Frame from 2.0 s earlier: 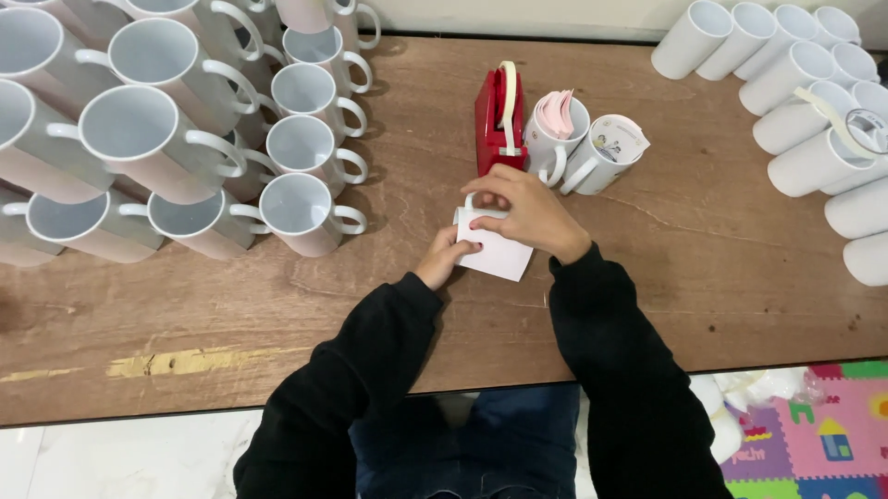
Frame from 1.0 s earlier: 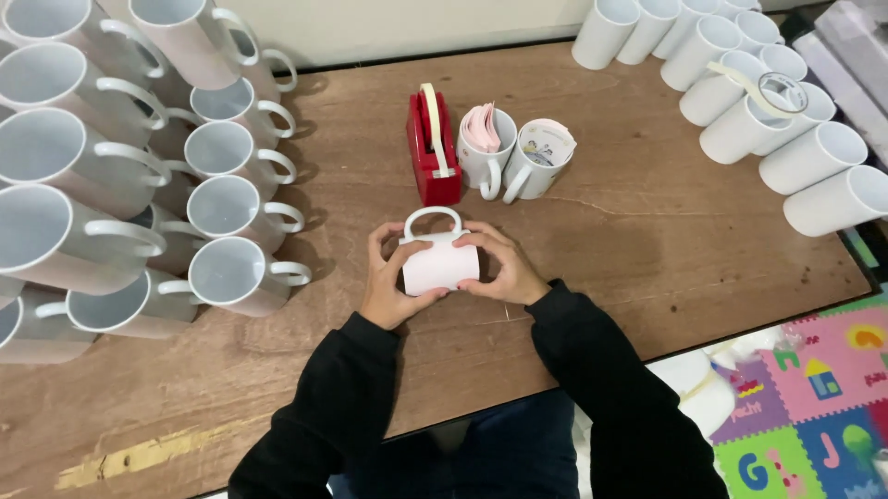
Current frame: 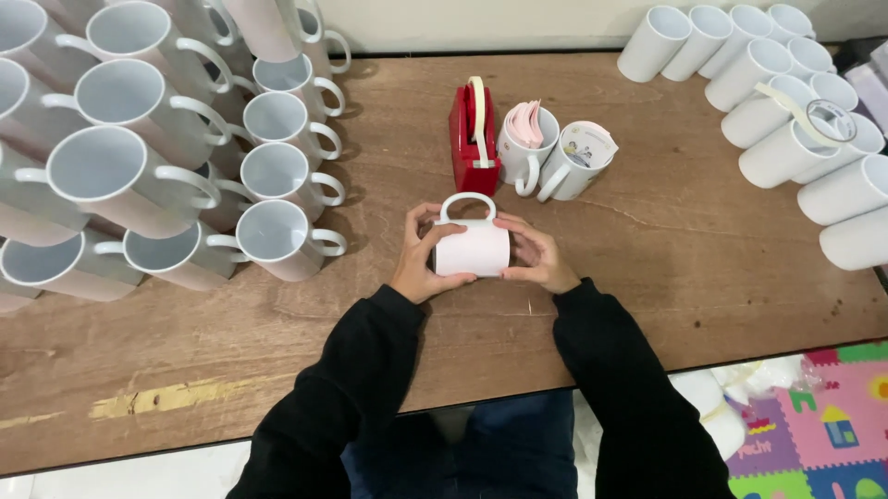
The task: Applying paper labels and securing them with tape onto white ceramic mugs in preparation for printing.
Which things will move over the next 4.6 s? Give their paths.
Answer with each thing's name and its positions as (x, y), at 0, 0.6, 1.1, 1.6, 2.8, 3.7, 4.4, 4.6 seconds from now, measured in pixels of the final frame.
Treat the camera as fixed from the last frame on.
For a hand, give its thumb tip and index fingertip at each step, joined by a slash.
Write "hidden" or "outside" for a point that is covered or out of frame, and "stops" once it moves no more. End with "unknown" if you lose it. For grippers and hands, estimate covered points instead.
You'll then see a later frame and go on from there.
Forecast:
pale pink paper label: (472, 251) (470, 250) (470, 250) (470, 252) (460, 250) (470, 230) stops
small piece of tape: hidden hidden (477, 161) (485, 182) hidden hidden hidden hidden
left hand: (478, 279)/(462, 226) (474, 278)/(460, 228) (475, 279)/(460, 228) (474, 280)/(459, 230) (475, 275)/(461, 226) (465, 248)/(426, 222) (463, 254)/(457, 256) (465, 253)/(458, 256)
right hand: (498, 278)/(495, 223) (513, 184)/(509, 174) (484, 157)/(485, 157) (485, 180)/(484, 180) (473, 232)/(469, 225) (489, 255)/(490, 206) (495, 258)/(490, 201) (497, 259)/(491, 201)

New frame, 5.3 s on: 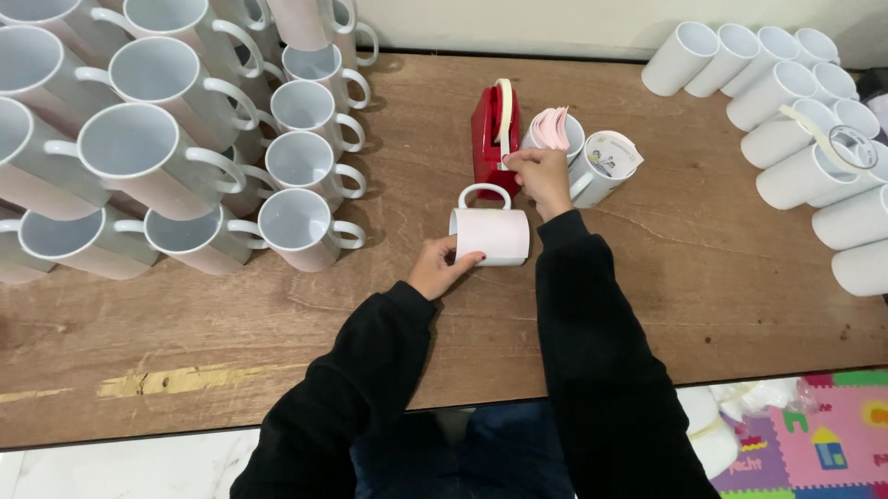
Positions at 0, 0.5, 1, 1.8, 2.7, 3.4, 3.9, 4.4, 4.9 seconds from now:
small piece of tape: hidden (504, 178) (515, 197) (538, 236) (545, 224) (500, 264) (497, 252) stops
right hand: (508, 159)/(508, 158) (504, 174)/(506, 175) (513, 178)/(513, 179) (529, 267)/(545, 236) (524, 254)/(552, 223) (504, 259)/(503, 255) (496, 246)/(500, 252) (495, 247)/(498, 253) (504, 236)/(525, 259)

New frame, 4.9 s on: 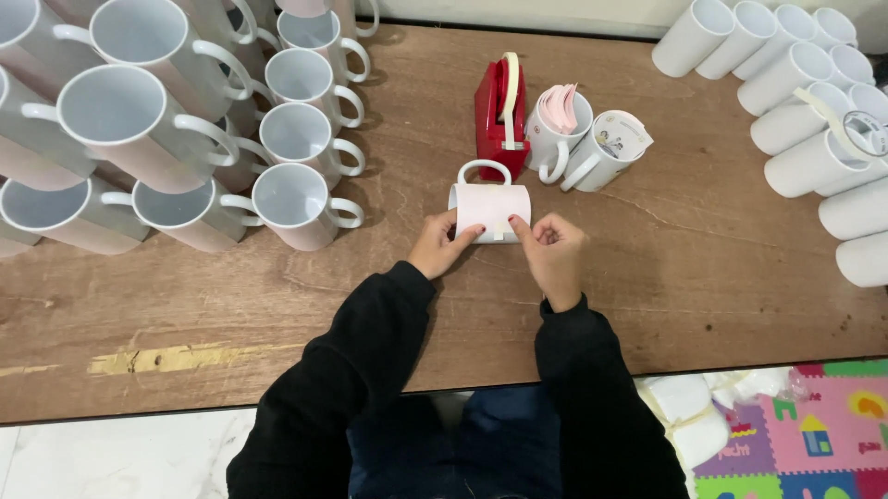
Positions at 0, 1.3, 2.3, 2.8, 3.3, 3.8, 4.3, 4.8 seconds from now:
white ceramic mug: (490, 212) (492, 226) (512, 232) (511, 232) (510, 233) (502, 238) (511, 233) (510, 232)
printed paper label: hidden hidden hidden (633, 128) (647, 114) (502, 223) (513, 224) (512, 225)
left hand: (483, 224)/(477, 232) (478, 246)/(479, 247) (499, 243)/(500, 239) (500, 246)/(501, 240) (498, 243)/(500, 236) (486, 232)/(494, 240) (513, 241)/(496, 194) (518, 242)/(505, 202)
right hand: (509, 216)/(530, 240) (515, 266)/(524, 201) (533, 269)/(533, 213) (643, 145)/(671, 135) (680, 128)/(681, 120) (498, 250)/(496, 236) (518, 237)/(523, 204) (552, 213)/(536, 195)

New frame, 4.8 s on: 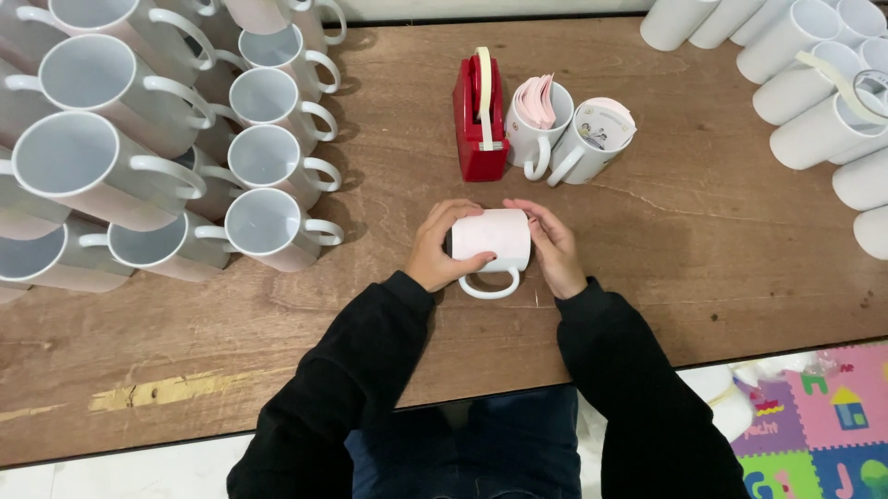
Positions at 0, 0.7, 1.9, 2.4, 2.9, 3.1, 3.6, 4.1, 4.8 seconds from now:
small piece of tape: hidden hidden hidden hidden (487, 158) (494, 164) (496, 212) (487, 216) hidden
right hand: (532, 217)/(516, 199) (534, 217)/(519, 207) (539, 225)/(526, 198) (486, 139)/(487, 140) (487, 156)/(487, 157) (493, 161)/(493, 163) (499, 209)/(496, 209) (488, 218)/(493, 195) (480, 219)/(488, 220)

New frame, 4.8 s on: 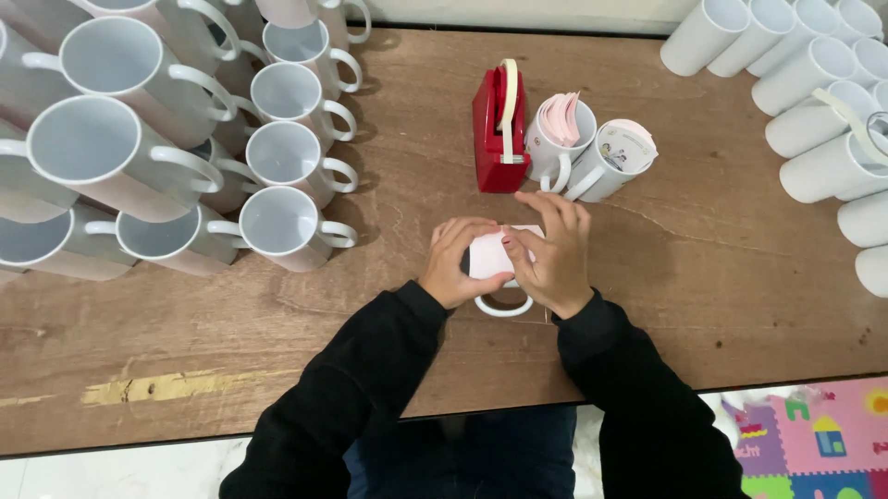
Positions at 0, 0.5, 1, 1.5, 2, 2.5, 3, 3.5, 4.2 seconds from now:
white ceramic mug: (502, 258) (502, 252) (500, 250) (504, 251) (504, 250) (504, 251) (502, 250) (506, 264) (443, 221)
printed paper label: (495, 254) (502, 240) (500, 240) (504, 242) (504, 238) (505, 238) (503, 239) (506, 252) (438, 246)
small piece of tape: hidden hidden (508, 175) (532, 190) (520, 251) hidden hidden hidden hidden
left hand: (513, 278)/(498, 231) (508, 261)/(491, 219) (507, 258)/(490, 217) (508, 255)/(492, 215) (509, 254)/(492, 216) (510, 257)/(493, 219) (510, 255)/(493, 216) (508, 260)/(491, 220) (371, 159)/(367, 141)
right hand: (503, 236)/(509, 237) (510, 156)/(507, 156) (507, 172)/(509, 174) (531, 190)/(535, 182) (526, 255)/(525, 246) (515, 249)/(539, 215) (510, 247)/(525, 215) (525, 277)/(555, 239) (522, 205)/(510, 209)

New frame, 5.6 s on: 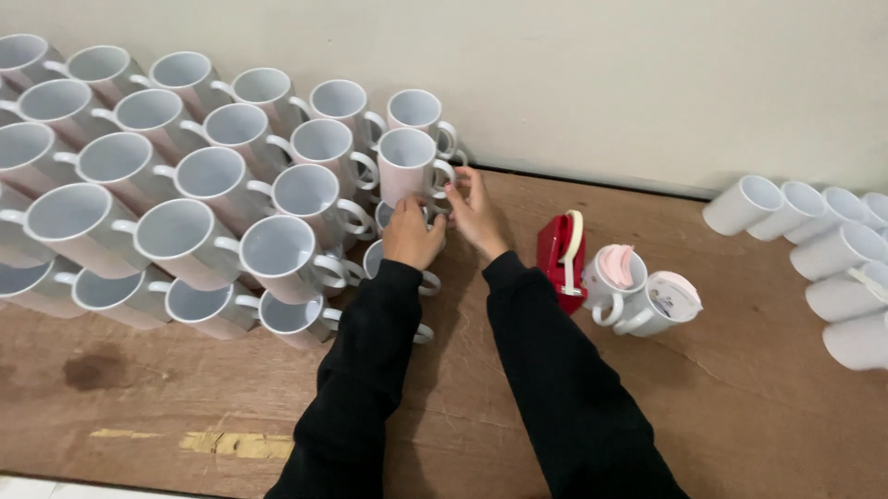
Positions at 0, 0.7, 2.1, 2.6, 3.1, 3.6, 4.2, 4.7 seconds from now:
white ceramic mug: (742, 205) (742, 205) (749, 278) (537, 378) (541, 374) (541, 371) (545, 374) (536, 368)
pale pink paper label: hidden hidden hidden hidden hidden (633, 270) (647, 312) (544, 387)
left hand: (440, 218)/(424, 207) (759, 317)/(747, 308) (755, 313)/(755, 290) (537, 395)/(523, 398) (542, 390)/(527, 391) (540, 389)/(526, 390) (540, 385)/(528, 387) (547, 380)/(541, 379)
right hand: (449, 187)/(455, 171) (775, 306)/(771, 293) (729, 326)/(790, 270) (537, 427)/(571, 357) (615, 354)/(644, 312) (638, 286)/(634, 282) (660, 314)/(671, 311) (539, 383)/(527, 353)

